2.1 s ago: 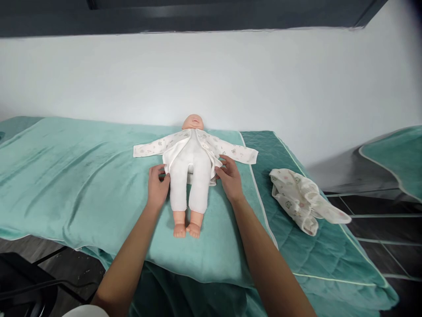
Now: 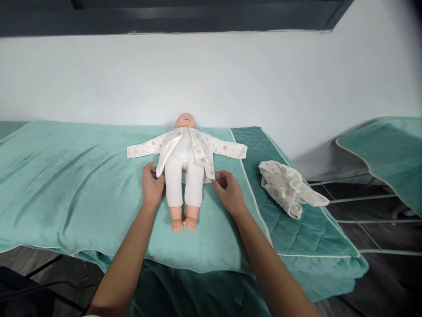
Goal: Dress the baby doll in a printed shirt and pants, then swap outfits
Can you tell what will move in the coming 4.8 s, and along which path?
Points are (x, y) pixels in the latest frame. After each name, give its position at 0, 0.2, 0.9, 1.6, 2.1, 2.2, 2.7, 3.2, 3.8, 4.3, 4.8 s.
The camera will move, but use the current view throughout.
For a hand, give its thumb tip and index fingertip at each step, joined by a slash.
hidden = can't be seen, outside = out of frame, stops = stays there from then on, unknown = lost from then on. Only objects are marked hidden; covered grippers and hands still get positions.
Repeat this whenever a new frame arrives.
white printed baby pants: (286, 187) (286, 187) (282, 185) (274, 200) hidden hidden hidden outside (179, 279) (165, 258) (178, 237)
left hand: (162, 174)/(155, 162) (162, 175)/(156, 164) (188, 235)/(190, 216) (186, 225)/(192, 216) (199, 259)/(195, 184) unknown
right hand: (215, 181)/(217, 173) (242, 184)/(247, 175) (281, 188)/(298, 193) (278, 174)/(282, 177) (197, 258)/(207, 237) unknown

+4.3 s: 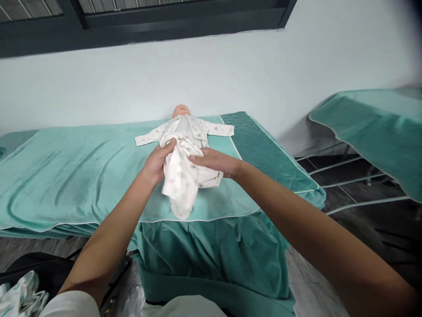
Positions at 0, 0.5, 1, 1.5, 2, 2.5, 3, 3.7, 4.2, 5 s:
white printed baby pants: (185, 173) (191, 167) (190, 178) (191, 188) (194, 182) (193, 168) (189, 162) (184, 158) (185, 156) (187, 155)
left hand: (180, 140)/(188, 138) (190, 153)/(197, 153) (195, 156)/(195, 157) (197, 173)/(197, 175) (203, 171)/(205, 166) (194, 159)/(197, 150) (194, 147)/(194, 141) (181, 139)/(182, 135) (187, 140)/(187, 136) (190, 142)/(189, 138)
right hand: (188, 158)/(182, 160) (199, 132)/(190, 131) (197, 160)/(193, 161) (201, 174)/(198, 171) (209, 168)/(207, 166) (210, 157)/(210, 156) (207, 151)/(208, 148) (191, 147)/(193, 144) (189, 135)/(190, 137) (188, 139)/(188, 138)

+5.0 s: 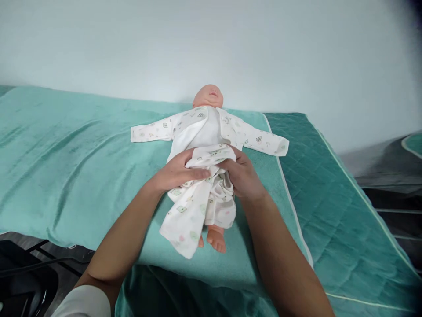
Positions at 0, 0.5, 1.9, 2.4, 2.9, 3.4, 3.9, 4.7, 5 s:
white printed baby pants: (202, 191) (198, 189) (204, 205) (207, 239) (197, 233) (201, 226) (197, 204) (203, 198) (202, 201)
left hand: (215, 173)/(213, 156) (200, 156)/(203, 150) (199, 200)/(203, 189) (211, 272)/(194, 228) (181, 252)/(181, 238) (181, 234)/(183, 218) (168, 182)/(169, 177) (173, 186)/(175, 177) (165, 172)/(165, 160)
right hand: (212, 160)/(211, 157) (200, 188)/(197, 172) (203, 193)/(203, 186) (206, 208)/(201, 209) (201, 212)/(204, 211) (205, 209)/(207, 208) (199, 193)/(204, 195) (217, 164)/(217, 166) (224, 157)/(224, 163)

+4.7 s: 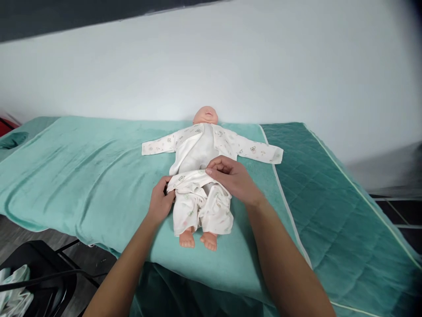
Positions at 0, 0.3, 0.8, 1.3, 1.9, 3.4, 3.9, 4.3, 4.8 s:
white printed baby shirt: (224, 142) (224, 142) (221, 139) (216, 139) (230, 143) stops
white printed baby pants: (200, 201) (200, 204) (200, 204) (200, 204) (200, 204) (199, 204) (201, 195) stops
left hand: (175, 190)/(178, 183) (168, 178)/(168, 169) (184, 145)/(178, 153) (153, 154)/(151, 158) (172, 160)/(176, 160) (183, 189)/(183, 191) (182, 164)/(181, 168) (177, 153)/(176, 156) (181, 159)/(181, 160)
right hand: (206, 170)/(208, 172) (213, 164)/(214, 170) (222, 158)/(222, 157) (223, 157)/(228, 157) (238, 154)/(240, 158) (212, 180)/(216, 183) (217, 167)/(224, 172) (229, 157)/(233, 161) (223, 164)/(227, 161)

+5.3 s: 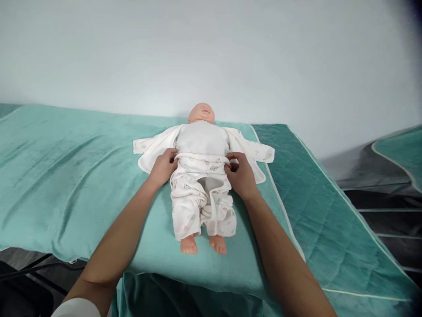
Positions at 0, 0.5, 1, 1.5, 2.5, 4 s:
left hand: (178, 160)/(179, 153) (187, 158)/(187, 156) (186, 161)/(188, 153) (189, 162)/(188, 154) (185, 162)/(189, 154) (186, 160)/(189, 149)
right hand: (223, 166)/(226, 159) (220, 164)/(223, 169) (221, 161)/(223, 165) (223, 162)/(223, 164) (224, 161)/(225, 163) (213, 158)/(220, 153)

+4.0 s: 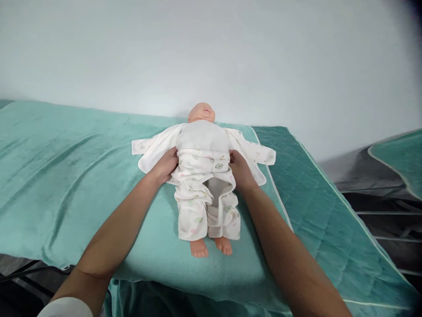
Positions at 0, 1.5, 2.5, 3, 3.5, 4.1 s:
white printed baby pants: (206, 191) (204, 194) (205, 184) stops
left hand: (187, 162)/(190, 150) (190, 148)/(186, 149) (187, 133)/(184, 137) (185, 130)/(182, 133) (184, 129)/(181, 132) (178, 144)/(178, 143)
right hand: (215, 160)/(221, 155) (213, 154)/(221, 159) (226, 135)/(228, 135) (214, 136)/(216, 138) (217, 132)/(218, 133) (220, 151)/(225, 150)

